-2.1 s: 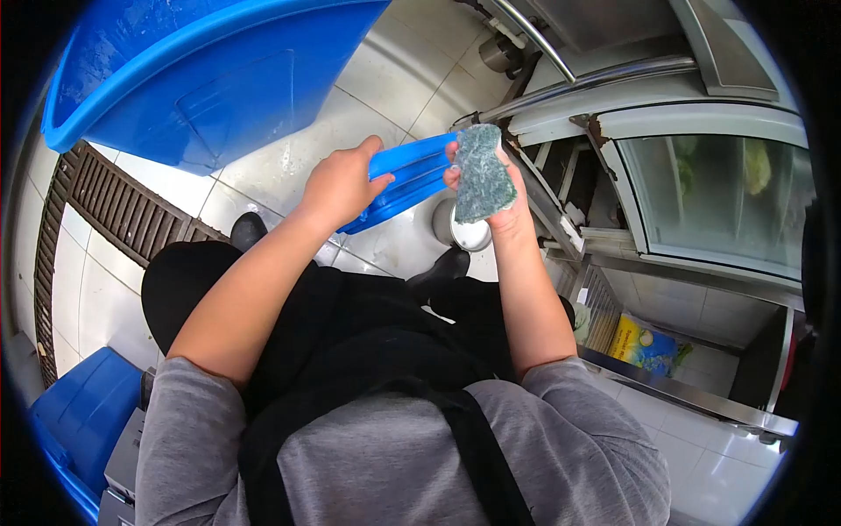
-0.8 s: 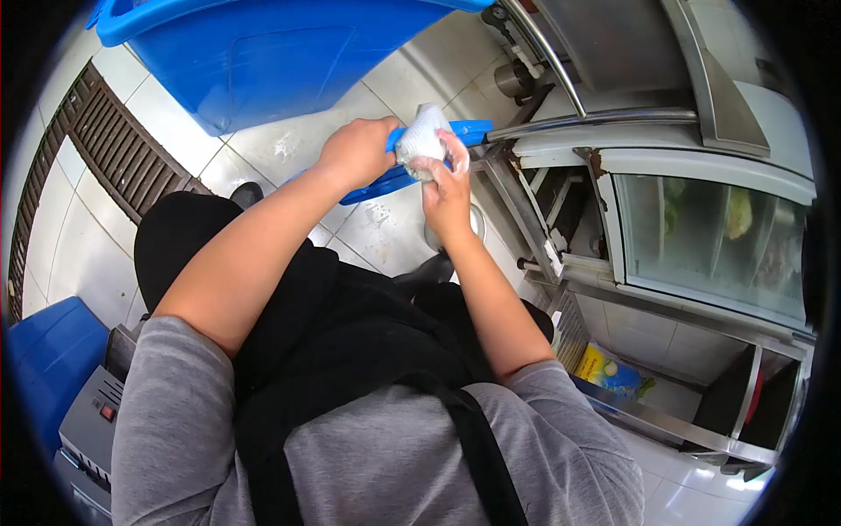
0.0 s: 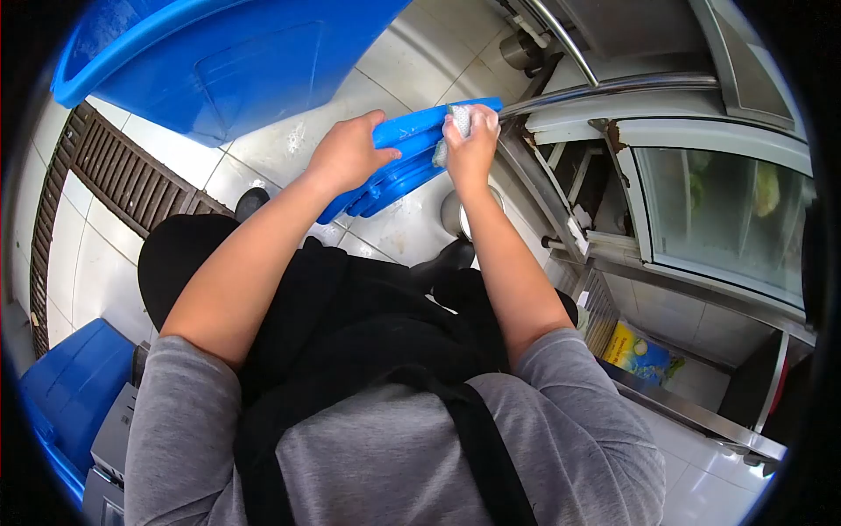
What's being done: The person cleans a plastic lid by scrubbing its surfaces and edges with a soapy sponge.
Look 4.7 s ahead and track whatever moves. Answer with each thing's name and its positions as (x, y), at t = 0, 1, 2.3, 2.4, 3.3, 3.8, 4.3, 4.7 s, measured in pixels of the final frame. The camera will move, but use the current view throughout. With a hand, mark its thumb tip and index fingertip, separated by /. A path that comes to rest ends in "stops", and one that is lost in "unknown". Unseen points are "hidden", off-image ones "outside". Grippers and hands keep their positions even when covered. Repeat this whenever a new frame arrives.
blue plastic lid: (405, 155) (428, 169) (425, 168) (414, 162) (415, 165) (410, 167) (426, 164) (428, 161)
soapy green sponge: (455, 131) (472, 153) (470, 145) (424, 157) (470, 154) (434, 156) (490, 147) (458, 148)
left hand: (396, 151)/(382, 129) (415, 163)/(390, 150) (409, 163)/(386, 148) (408, 157)/(383, 144) (378, 169)/(375, 147) (385, 171)/(368, 159) (390, 176)/(370, 161) (394, 172)/(372, 160)
right hand: (450, 113)/(464, 106) (469, 136)/(465, 134) (469, 133)/(464, 125) (424, 148)/(417, 139) (466, 142)/(474, 135) (439, 152)/(435, 145) (482, 140)/(482, 131) (468, 140)/(464, 133)

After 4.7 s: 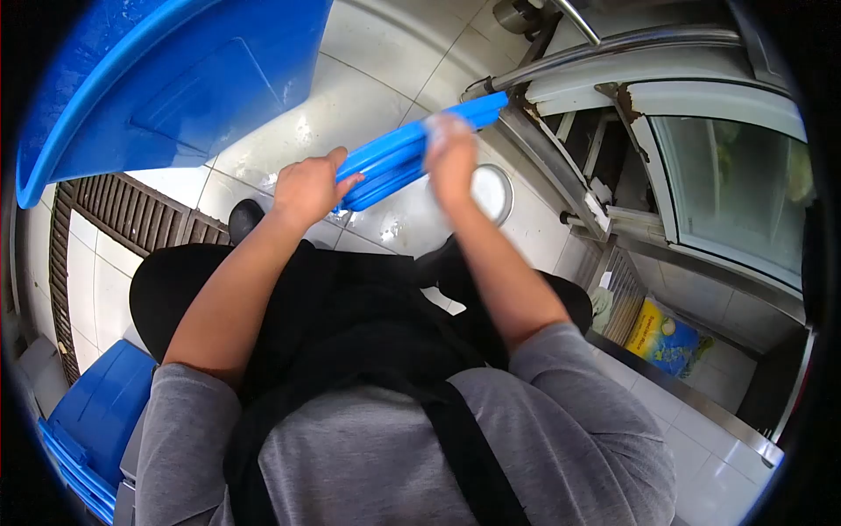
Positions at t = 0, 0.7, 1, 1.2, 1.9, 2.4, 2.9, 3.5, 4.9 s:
blue plastic lid: (398, 158) (417, 152) (422, 154) (423, 152) (422, 151) (412, 155) (420, 155) (415, 151) (391, 158)
soapy green sponge: (436, 135) (493, 213) (476, 202) (477, 206) (503, 142) (459, 141) (498, 127) (485, 124) (408, 152)
left hand: (360, 177)/(336, 166) (364, 174)/(341, 160) (369, 175)/(347, 159) (371, 174)/(351, 155) (375, 171)/(350, 156) (372, 172)/(349, 158) (370, 176)/(348, 165) stops
right hand: (446, 125)/(442, 117) (486, 201)/(486, 195) (469, 196)/(474, 192) (474, 196)/(479, 193) (502, 137)/(506, 124) (464, 137)/(456, 126) (499, 120)/(497, 108) (487, 117)/(481, 111) (413, 149)/(405, 136)

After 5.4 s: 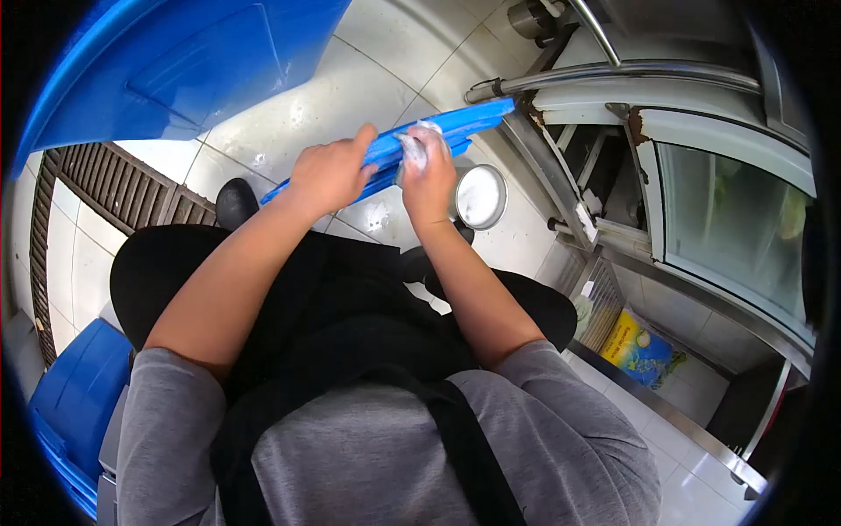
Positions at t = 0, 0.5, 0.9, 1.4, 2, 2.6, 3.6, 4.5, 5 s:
blue plastic lid: (388, 153) (358, 140) (358, 158) (361, 164) stops
soapy green sponge: (415, 149) (453, 132) (466, 124) (431, 129) (479, 135) (471, 134) (415, 140) (444, 128) (402, 142)
left hand: (372, 168)/(366, 142) (357, 156)/(361, 129) (359, 151)/(355, 126) (366, 154)/(357, 130) (361, 161)/(358, 137) (367, 160)/(361, 137) stops
right hand: (406, 145)/(408, 129) (451, 126)/(454, 112) (461, 118)/(465, 104) (425, 129)/(422, 112) (474, 126)/(478, 116) (463, 129)/(460, 115) (415, 134)/(407, 125) (439, 120)/(435, 113) (397, 136)/(393, 129)

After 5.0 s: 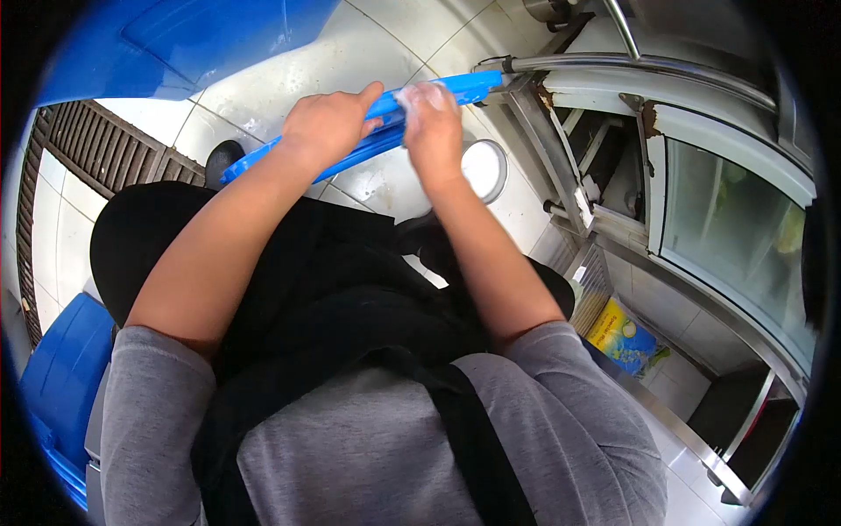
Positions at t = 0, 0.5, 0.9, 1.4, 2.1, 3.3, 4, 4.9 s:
blue plastic lid: (371, 126) (371, 127) (367, 124) (366, 124) (349, 134) (369, 124) (372, 121) (381, 111)
soapy green sponge: (415, 105) (470, 97) (443, 104) (462, 93) (466, 95) (415, 101) (420, 97) (443, 89)
right hand: (411, 99)/(407, 91) (463, 87)/(462, 79) (440, 92)/(437, 87) (458, 90)/(452, 77) (452, 94)/(447, 85) (409, 96)/(403, 86) (415, 93)/(406, 83) (444, 78)/(433, 72)

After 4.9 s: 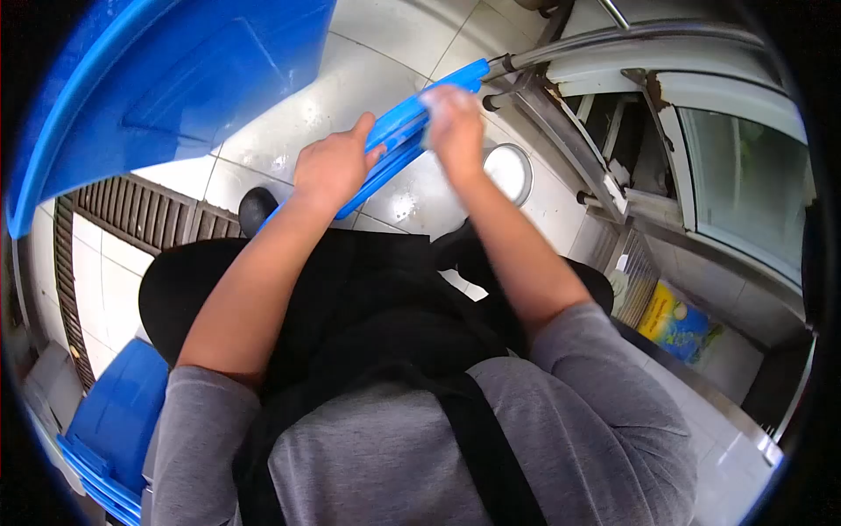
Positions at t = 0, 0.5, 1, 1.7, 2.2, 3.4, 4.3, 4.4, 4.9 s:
blue plastic lid: (384, 145) (394, 142) (381, 149) (353, 152) (439, 125) (263, 120) (292, 46) (290, 33) (289, 15)
soapy green sponge: (439, 109) (490, 82) (484, 95) (474, 154) (574, 137) outside outside hidden hidden
left hand: (377, 147)/(362, 132) (382, 149)/(365, 131) (381, 154)/(365, 136) (386, 156)/(377, 126) (455, 115)/(427, 86) (369, 31)/outside outside outside outside
right hand: (438, 98)/(425, 95) (485, 69)/(481, 62) (480, 87)/(478, 78) (490, 124)/(489, 118) (584, 110)/(589, 97) outside outside outside unknown

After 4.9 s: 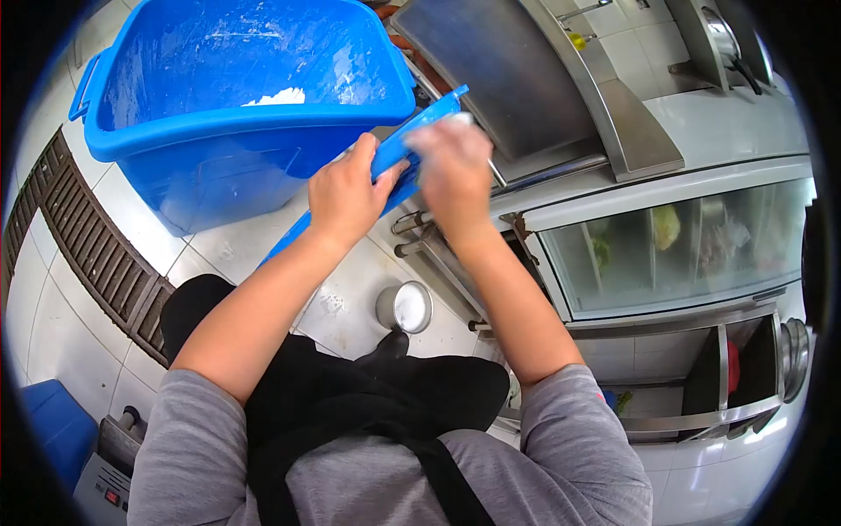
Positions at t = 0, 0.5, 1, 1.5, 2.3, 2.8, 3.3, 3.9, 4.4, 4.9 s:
blue plastic lid: (374, 178) (390, 181) (382, 186) (365, 192) (419, 195) (399, 226) (393, 273) (416, 302) (437, 300) (419, 273)
soapy green sponge: (444, 134) (460, 160) (445, 143) (433, 141) (473, 154) (452, 175) (485, 259) (469, 310) (473, 300) (433, 292)
left hand: (400, 166)/(373, 155) (409, 175)/(364, 171) (402, 179)/(359, 178) (398, 171)/(361, 167) (396, 165)/(373, 159) (396, 186)/(385, 182) (387, 262)/(365, 256) (382, 292)/(360, 282) (419, 310)/(412, 293) (415, 295)/(407, 280)
right hand: (428, 145)/(416, 132) (472, 142)/(464, 123) (445, 147)/(437, 132) (416, 148)/(408, 133) (488, 133)/(490, 118) (443, 161)/(446, 145) (490, 225)/(480, 226) (473, 287)/(471, 283) (473, 287)/(483, 281) (435, 283)/(435, 275)

